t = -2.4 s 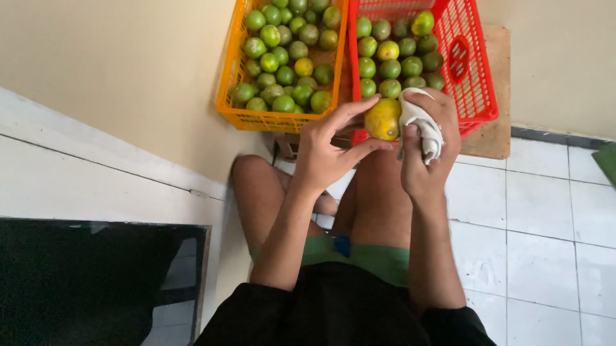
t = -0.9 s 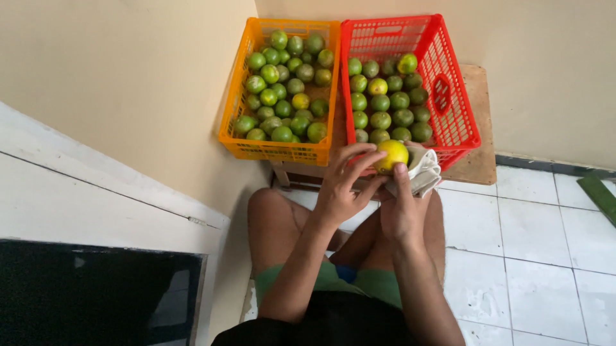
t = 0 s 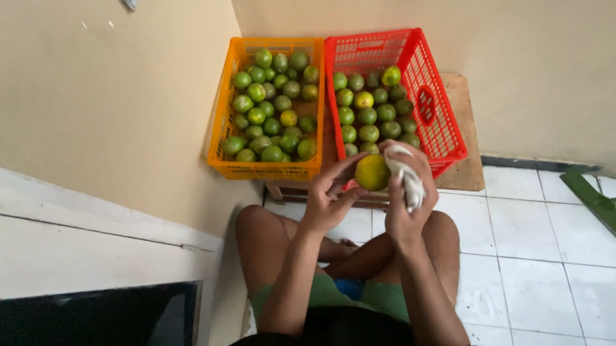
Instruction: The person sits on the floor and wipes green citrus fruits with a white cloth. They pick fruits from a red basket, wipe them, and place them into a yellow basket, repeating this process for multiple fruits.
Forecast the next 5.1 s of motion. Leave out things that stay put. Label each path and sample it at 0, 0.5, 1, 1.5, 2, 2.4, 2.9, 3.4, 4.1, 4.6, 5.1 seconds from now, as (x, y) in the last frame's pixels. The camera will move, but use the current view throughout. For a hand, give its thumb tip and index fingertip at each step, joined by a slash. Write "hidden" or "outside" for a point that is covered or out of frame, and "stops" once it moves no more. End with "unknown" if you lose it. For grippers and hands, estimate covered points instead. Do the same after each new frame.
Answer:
white cloth: (407, 179) (397, 174) (402, 173) (402, 183) (406, 186) (402, 189) (398, 175) (393, 183) (399, 184) (395, 207) (388, 205)
yellow citrus fruit: (372, 172) (371, 191) (372, 182) (385, 176) (381, 186) (373, 188) (372, 180) (362, 185) (371, 194) (370, 211) (369, 200)
left hand: (373, 190)/(366, 152) (368, 210)/(364, 169) (376, 199)/(368, 163) (377, 192)/(382, 161) (378, 201)/(379, 170) (374, 208)/(367, 171) (378, 198)/(362, 162) (367, 201)/(354, 169) (374, 214)/(365, 176) (372, 221)/(366, 198) (371, 217)/(363, 187)
right hand: (394, 175)/(386, 152) (399, 180)/(378, 163) (396, 171)/(379, 157) (382, 195)/(392, 154) (404, 186)/(387, 160) (396, 191)/(379, 161) (399, 169)/(384, 161) (380, 158)/(382, 152) (400, 188)/(373, 162) (391, 245)/(370, 194) (376, 239)/(367, 191)

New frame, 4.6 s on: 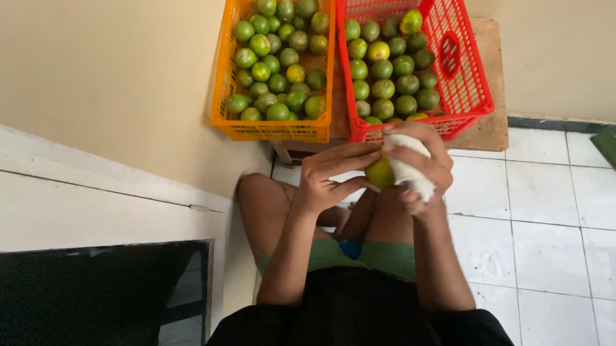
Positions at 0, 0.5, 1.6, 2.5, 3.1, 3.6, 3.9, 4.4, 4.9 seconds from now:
white cloth: (410, 165) (402, 163) (409, 134) (401, 144) (395, 141) (412, 140) (409, 140) (394, 142) (402, 42)
yellow citrus fruit: (382, 170) (381, 159) (390, 154) (380, 147) (374, 140) (387, 142) (385, 154) (361, 132) (380, 39)
left hand: (383, 180)/(378, 156) (383, 178)/(375, 146) (391, 171)/(384, 145) (383, 160)/(374, 136) (381, 157)/(373, 132) (383, 157)/(370, 133) (388, 161)/(392, 146) (358, 144)/(362, 127) (268, 86)/(234, 62)
right hand: (404, 206)/(383, 152) (387, 200)/(379, 149) (418, 120)/(381, 126) (376, 164)/(372, 128) (362, 170)/(372, 120) (398, 162)/(399, 122) (401, 138)/(387, 114) (354, 153)/(372, 121) (377, 60)/(390, 26)

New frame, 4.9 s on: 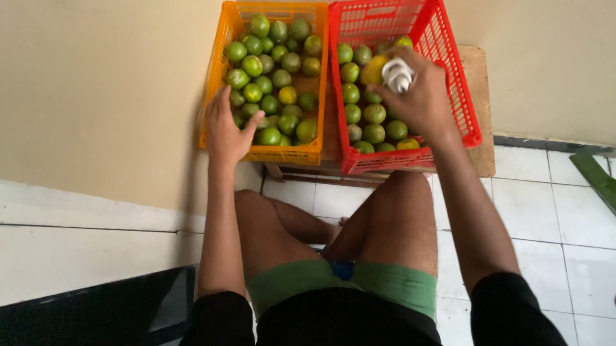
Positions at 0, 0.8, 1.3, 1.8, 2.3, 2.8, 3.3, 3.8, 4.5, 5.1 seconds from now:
white cloth: (397, 75) (394, 32) (387, 121) (390, 120) (393, 121) (407, 175) (410, 194) (405, 206) (394, 211) (408, 208)
yellow citrus fruit: (375, 71) (379, 57) stops
green citrus fruit: (269, 136) (268, 136) (262, 128) (235, 116) (285, 142) (380, 172) (379, 191) (383, 204) (359, 192) (383, 199)
left hand: (262, 112)/(228, 87) (285, 138)/(275, 118) (273, 116)/(269, 127) (225, 120)/(234, 97) (289, 149)/(289, 115) (379, 180)/(372, 144) (373, 197)/(379, 168) (367, 197)/(381, 175) (357, 196)/(356, 170) (372, 203)/(381, 179)
right hand: (372, 91)/(385, 59) (386, 39)/(394, 16) (383, 133)/(378, 107) (381, 130)/(381, 107) (377, 125)/(378, 103) (398, 190)/(400, 139) (399, 197)/(394, 155) (385, 215)/(389, 173) (374, 221)/(379, 187) (389, 219)/(393, 181)

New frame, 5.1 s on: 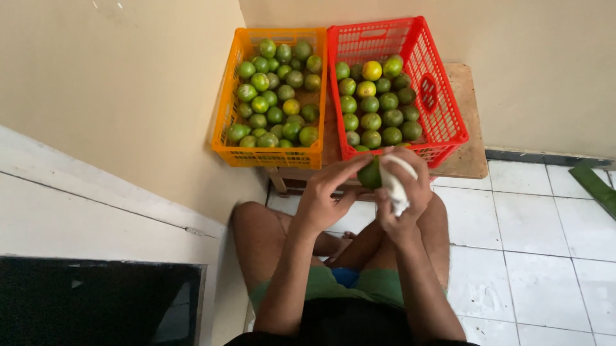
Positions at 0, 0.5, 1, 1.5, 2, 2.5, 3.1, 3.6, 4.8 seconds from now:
white cloth: (396, 183) (411, 148) (387, 158) (400, 148) (392, 154) (390, 154) (383, 160) (382, 154) (393, 155)
green citrus fruit: (372, 173) (380, 149) (363, 147) (373, 150) (367, 161) (369, 152) (366, 154) (363, 152) (371, 163)
left hand: (366, 186)/(371, 159) (377, 163)/(375, 135) (365, 161)/(356, 132) (371, 160)/(364, 130) (366, 175)/(362, 146) (370, 169)/(370, 142) (367, 168)/(369, 143) (371, 168)/(355, 138) (375, 179)/(363, 142)
right hand: (379, 191)/(383, 161) (402, 148)/(395, 118) (374, 160)/(376, 131) (387, 156)/(389, 122) (379, 156)/(372, 131) (368, 167)/(377, 133) (361, 166)/(370, 140) (393, 135)/(359, 130) (387, 156)/(375, 133)

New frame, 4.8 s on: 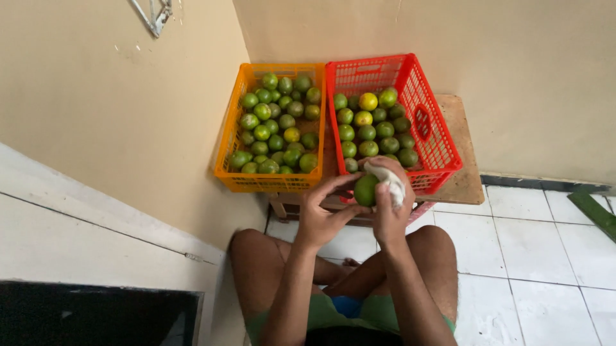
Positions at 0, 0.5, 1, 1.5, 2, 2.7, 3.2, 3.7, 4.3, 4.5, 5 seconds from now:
green citrus fruit: (368, 190) (359, 171) (369, 186) (369, 183) (362, 179) (369, 188) (363, 178) (361, 190) stops
left hand: (373, 206)/(360, 171) (357, 188)/(357, 163) (369, 202)/(367, 173) (370, 200)/(361, 171) (370, 195)/(354, 163) (371, 202)/(369, 177) (364, 194)/(355, 171) (370, 205)/(364, 178) (363, 201)/(353, 174) (366, 201)/(364, 175) (358, 198)/(366, 178)
right hand: (382, 184)/(371, 162) (357, 177)/(376, 155) (388, 178)/(373, 162) (378, 185)/(375, 159) (383, 171)/(365, 156) (392, 180)/(373, 160) (365, 176)/(368, 160) (397, 169)/(357, 161) (353, 185)/(357, 163) (393, 180)/(363, 160) (368, 185)/(369, 159)

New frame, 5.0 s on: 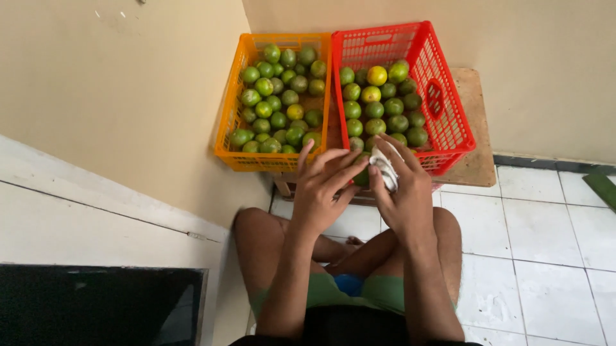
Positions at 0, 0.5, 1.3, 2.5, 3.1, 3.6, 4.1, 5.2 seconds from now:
white cloth: (384, 167) (363, 172) (383, 172) (387, 161) (402, 176) (430, 111) (420, 117) (419, 118)
green citrus fruit: (363, 172) (351, 170) (363, 171) (371, 173) (384, 168) (370, 104) (360, 79) (363, 83)
left hand: (361, 180)/(370, 159) (353, 174)/(351, 156) (370, 184)/(362, 165) (382, 192)/(357, 171) (383, 184)/(377, 160) (377, 116)/(364, 91) (361, 85)/(364, 68) (363, 95)/(365, 78)
right hand: (372, 167)/(375, 139) (342, 179)/(342, 159) (360, 182)/(374, 148) (386, 172)/(370, 147) (387, 197)/(386, 161) (417, 114)/(424, 98) (413, 114)/(418, 110) (412, 115)/(416, 110)

